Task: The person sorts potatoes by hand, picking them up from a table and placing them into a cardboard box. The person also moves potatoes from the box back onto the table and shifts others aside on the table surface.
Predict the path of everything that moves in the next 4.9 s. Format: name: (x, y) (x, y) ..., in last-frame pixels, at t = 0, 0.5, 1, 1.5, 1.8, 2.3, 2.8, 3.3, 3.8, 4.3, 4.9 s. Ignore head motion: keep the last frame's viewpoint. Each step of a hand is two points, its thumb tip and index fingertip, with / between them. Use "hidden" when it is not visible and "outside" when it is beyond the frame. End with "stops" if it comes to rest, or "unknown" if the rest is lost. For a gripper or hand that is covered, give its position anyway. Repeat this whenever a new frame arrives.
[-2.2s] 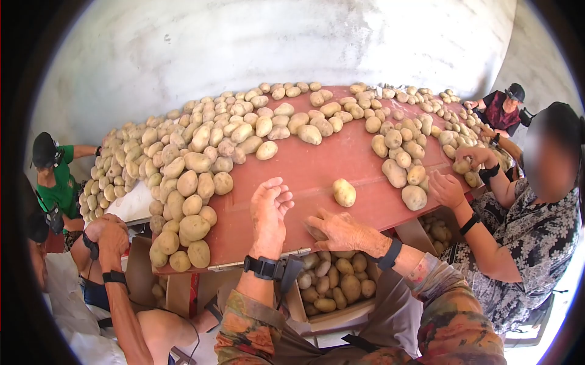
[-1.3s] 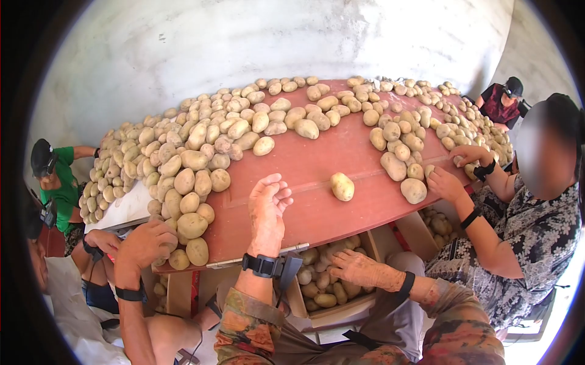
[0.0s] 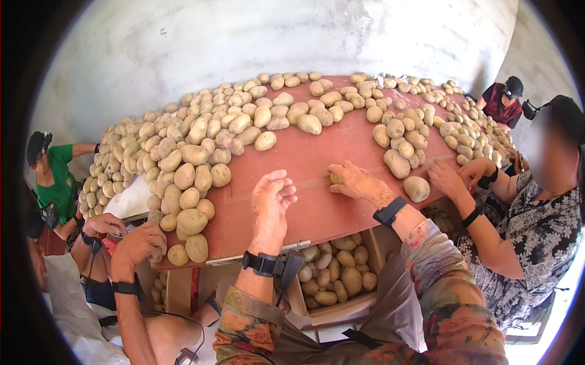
small yellow potato: (337, 179) (341, 190) (346, 253) (348, 258) hidden hidden hidden hidden hidden hidden hidden
right hand: (336, 189)/(333, 172) (344, 201)/(335, 181) (353, 266)/(337, 249) (358, 270)/(349, 258) (359, 255)/(353, 244) (341, 266)/(334, 252) (332, 198)/(333, 171) (326, 158)/(331, 129) (319, 139)/(327, 109) (315, 134)/(318, 114) (310, 131)/(311, 117)

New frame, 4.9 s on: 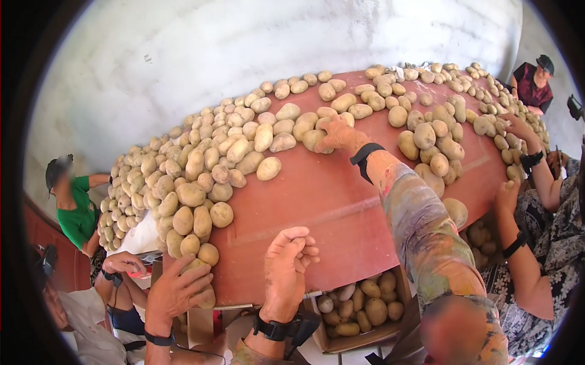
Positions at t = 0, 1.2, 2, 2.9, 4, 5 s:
large pale oval potato: (317, 141) (321, 208) (349, 239) (366, 301) hidden hidden
plump brownish potato: (327, 126) (325, 181) (341, 185) stops
left hand: (300, 238)/(304, 232) (298, 236)/(302, 228) (275, 236)/(278, 224) (273, 240)/(275, 227) (344, 344)/(346, 336) (353, 336)/(357, 329)
right hand: (319, 151)/(321, 132) (335, 221)/(327, 189) (359, 250)/(353, 218) (367, 305)/(367, 275) outside outside

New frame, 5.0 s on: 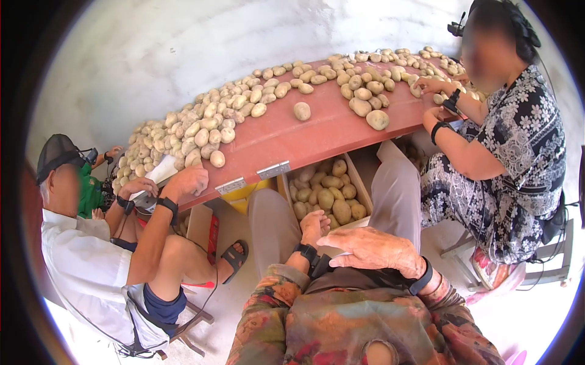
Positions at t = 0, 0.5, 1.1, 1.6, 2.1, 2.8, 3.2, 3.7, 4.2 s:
pale rounded potato: hidden hidden hidden hidden (326, 205) (297, 147) (273, 124) (300, 85) (300, 85)
left hand: (320, 214)/(323, 210) (317, 221)/(320, 219) (316, 191)/(317, 188) (333, 206)/(321, 193) (337, 207)/(330, 190) (303, 125)/(304, 127) (287, 113)/(273, 111) (313, 126)/(315, 123) (327, 180)/(323, 176)
right hand: (337, 263)/(326, 241) (320, 172)/(306, 158) (332, 110)/(324, 111) (330, 124)/(326, 123) (323, 127)/(319, 126) (336, 112)/(332, 112) (336, 110)/(332, 111) (334, 109)/(330, 111) (342, 104)/(338, 106)

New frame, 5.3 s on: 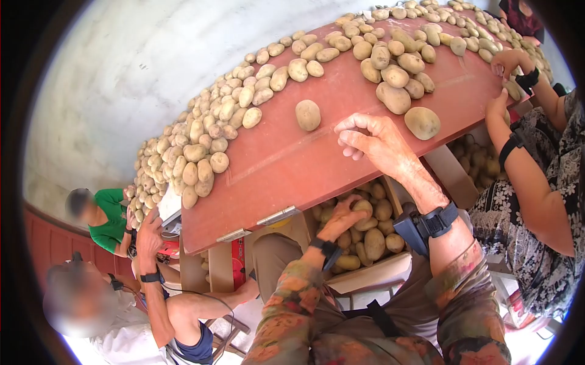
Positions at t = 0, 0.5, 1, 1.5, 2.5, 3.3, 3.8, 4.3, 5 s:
large pale spotted potato: (362, 211) (278, 171) (271, 118) (278, 95) stops
tan oval potato: hidden hidden hidden hidden (379, 208) (349, 203) (281, 114) stops
left hand: (366, 214)/(361, 200) (249, 165)/(283, 160) (266, 118)/(264, 121) (356, 208)/(360, 204) (379, 215)/(389, 200) (342, 210)/(344, 194) (255, 134)/(245, 120) (357, 224)/(358, 216) (361, 232)/(366, 219)
right hand: (346, 134)/(341, 137) (354, 134)/(349, 136) (357, 132)/(349, 134) (356, 124)/(350, 128) (353, 135)/(350, 143) (354, 134)/(347, 134) (359, 133)/(354, 135) stops

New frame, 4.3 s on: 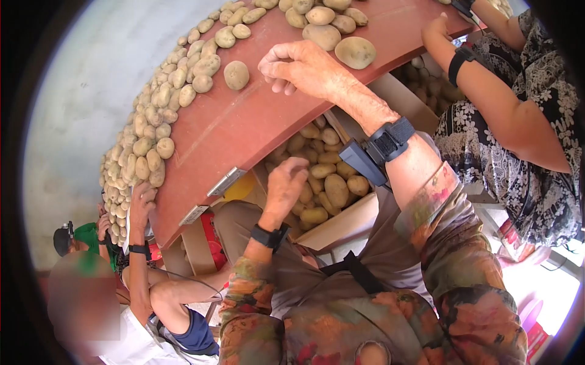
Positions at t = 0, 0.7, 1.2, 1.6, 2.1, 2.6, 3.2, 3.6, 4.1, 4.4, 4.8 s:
light yellow oval potato: hidden (316, 177) (277, 147) (196, 110) (198, 104) stops
large tan oblong potato: (336, 191) (336, 191) (336, 191) (336, 191) (336, 191) (336, 186) (337, 198) (254, 181) (182, 134) (179, 125) (181, 125)
left hand: (304, 171)/(304, 163) (318, 182)/(322, 167) (253, 143)/(267, 136) (191, 115)/(188, 109) (283, 160)/(290, 155) (348, 194)/(331, 181) (347, 194)/(333, 180) (247, 175)/(249, 156) (189, 123)/(176, 122) (187, 125)/(175, 116) (185, 119)/(177, 115)
right hand: (269, 68)/(267, 74) (267, 67)/(269, 75) (261, 68)/(260, 74) (267, 74)/(264, 79) (267, 75)/(267, 79) (265, 75)/(263, 79) (270, 81)/(269, 87) (268, 85)/(267, 88) (267, 84)/(268, 88) (266, 81)/(268, 84) (274, 80)/(274, 84)

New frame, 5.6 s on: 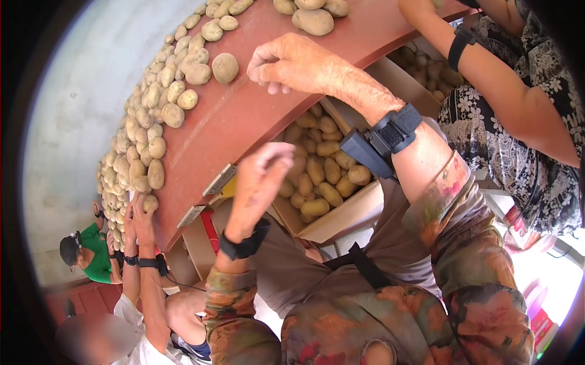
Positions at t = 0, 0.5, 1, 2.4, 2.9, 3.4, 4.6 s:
round pinkish-tan potato: (359, 174) (359, 174) (353, 178) (179, 149) (173, 141) (174, 140) (162, 141)
left hand: (287, 160)/(292, 150) (357, 178)/(364, 155) (352, 186)/(347, 174) (178, 145)/(181, 146) (172, 147)/(162, 143) (170, 144)/(161, 139) (354, 159)/(355, 147)

